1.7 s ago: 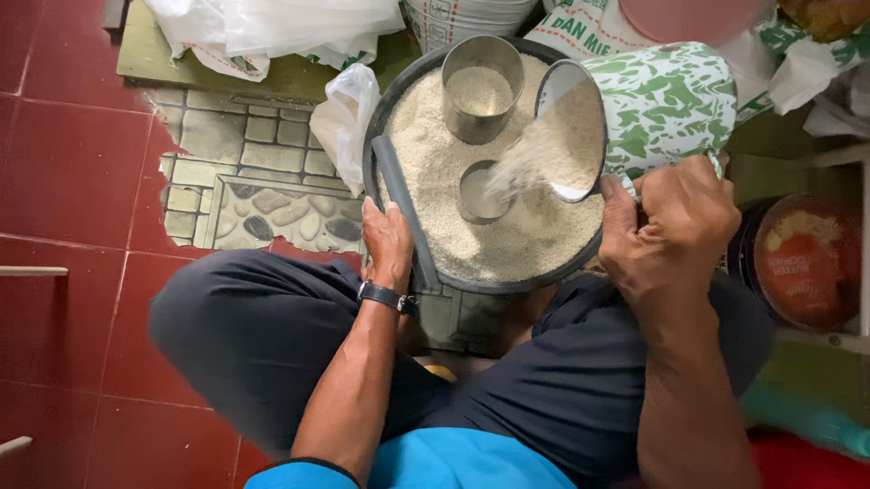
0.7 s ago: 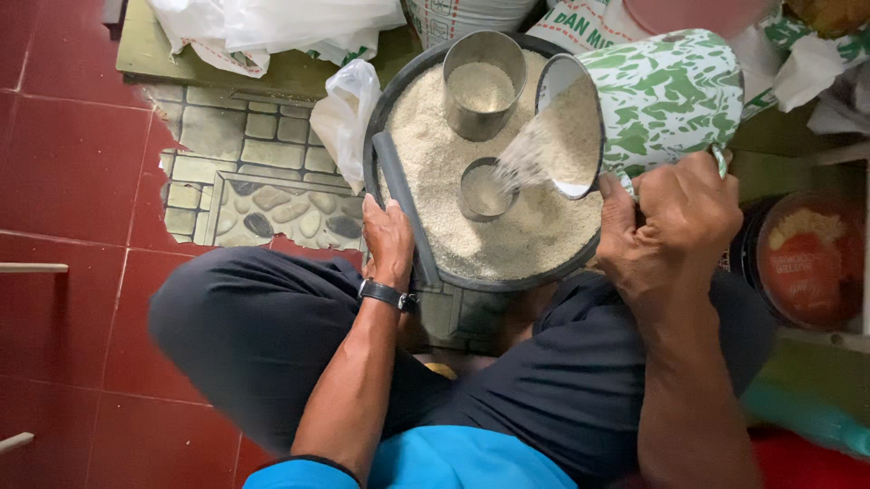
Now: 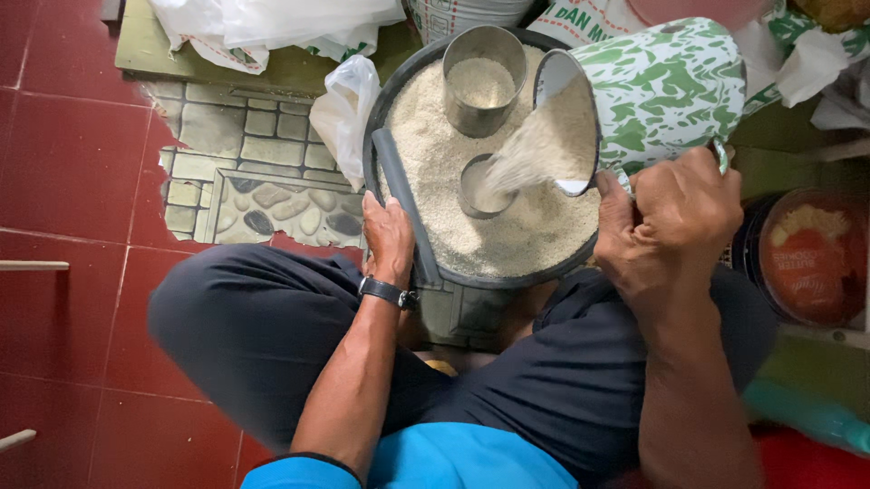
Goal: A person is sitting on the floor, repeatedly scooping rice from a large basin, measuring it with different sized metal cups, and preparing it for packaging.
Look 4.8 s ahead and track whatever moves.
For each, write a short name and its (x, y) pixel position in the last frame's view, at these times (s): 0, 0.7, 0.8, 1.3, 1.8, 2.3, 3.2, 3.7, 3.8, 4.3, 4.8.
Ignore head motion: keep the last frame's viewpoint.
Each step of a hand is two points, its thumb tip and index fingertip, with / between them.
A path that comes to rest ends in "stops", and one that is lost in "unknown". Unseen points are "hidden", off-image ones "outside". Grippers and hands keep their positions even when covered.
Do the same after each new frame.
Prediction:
green and white enamel mug: (642, 102) (648, 100) (647, 100) (634, 99) (630, 95) (625, 96) (639, 93) (641, 94) (651, 93) (601, 156) (600, 158)
left hand: (390, 202)/(369, 193) (389, 202)/(369, 193) (388, 201)/(371, 194) (389, 202)/(370, 193) (388, 201)/(371, 193) (387, 202)/(375, 196) (388, 203)/(372, 194) (388, 203)/(374, 195) (387, 199)/(369, 192) (385, 199)/(371, 191) (407, 189)/(392, 182)
right hand: (600, 175)/(647, 213) (602, 176)/(652, 219) (601, 175)/(648, 214) (595, 172)/(642, 219) (587, 178)/(638, 222) (581, 179)/(633, 223) (591, 183)/(640, 220) (621, 153)/(661, 212) (668, 153)/(690, 202) (630, 184)/(634, 187) (656, 199)/(642, 201)

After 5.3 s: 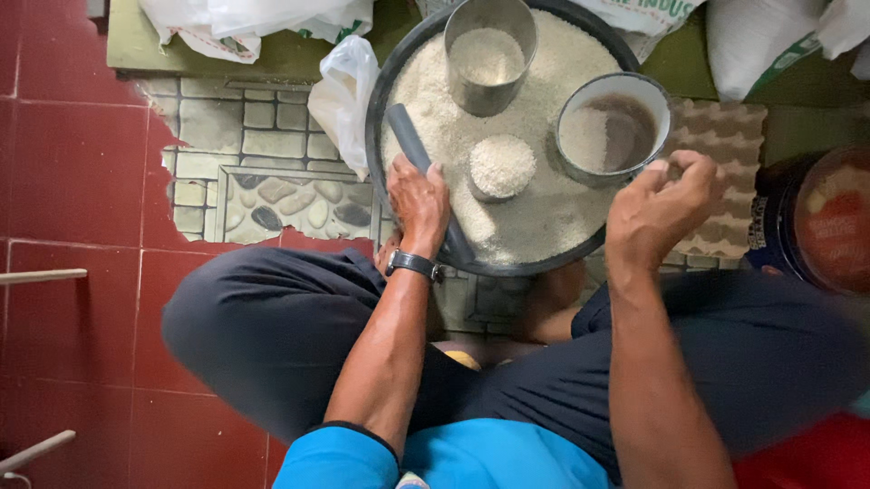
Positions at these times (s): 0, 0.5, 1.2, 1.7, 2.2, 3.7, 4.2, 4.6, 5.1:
small metal measuring cup: (500, 168) (500, 168) (500, 168) (500, 168) (500, 168) (500, 168) (501, 166) (507, 160) (520, 153)
gray leveling pipe: (430, 183) (452, 173) (489, 194) (513, 176) (528, 156) (410, 183) stops
left hand: (435, 166)/(411, 165) (453, 157)/(435, 161) (447, 146)/(430, 135) (471, 133)/(455, 121) (487, 119)/(474, 110) (412, 156)/(383, 141) (401, 147)/(381, 150) (455, 142)/(451, 146) (490, 127)/(488, 114)
right hand: (665, 174)/(676, 160) (480, 238)/(490, 215) (526, 244)/(524, 215) (554, 225)/(551, 202) (572, 209)/(570, 184) (438, 227)/(448, 208) (462, 194)/(534, 153) (475, 182)/(543, 140) (480, 189)/(561, 119)

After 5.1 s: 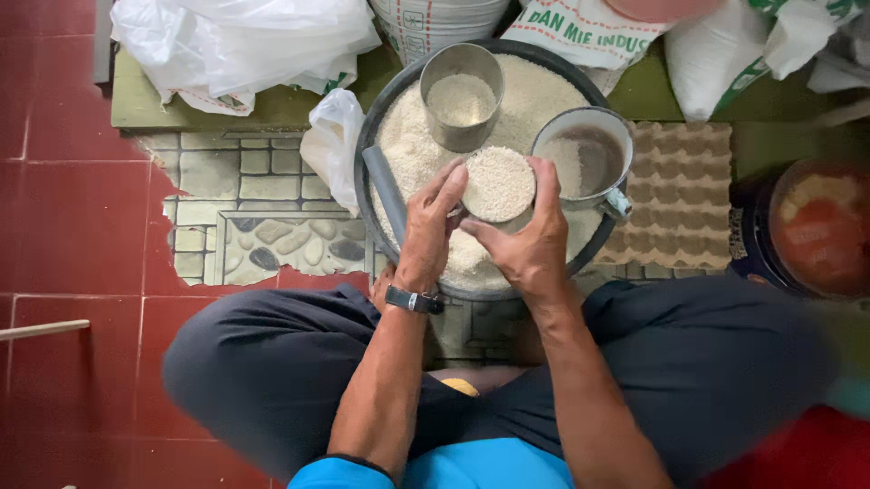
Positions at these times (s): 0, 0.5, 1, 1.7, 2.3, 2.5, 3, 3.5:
small metal measuring cup: (496, 187) (497, 193) (536, 134) (572, 17) (551, 4) (546, 5) stops
left hand: (464, 167)/(464, 154) (464, 168)/(467, 157) (442, 160)/(457, 155) (363, 195)/(356, 196) (370, 198)/(353, 195) stops
right hand: (460, 223)/(528, 156) (520, 198)/(510, 197) (580, 138)/(570, 139) (606, 4)/outside outside outside outside outside/(591, 23)

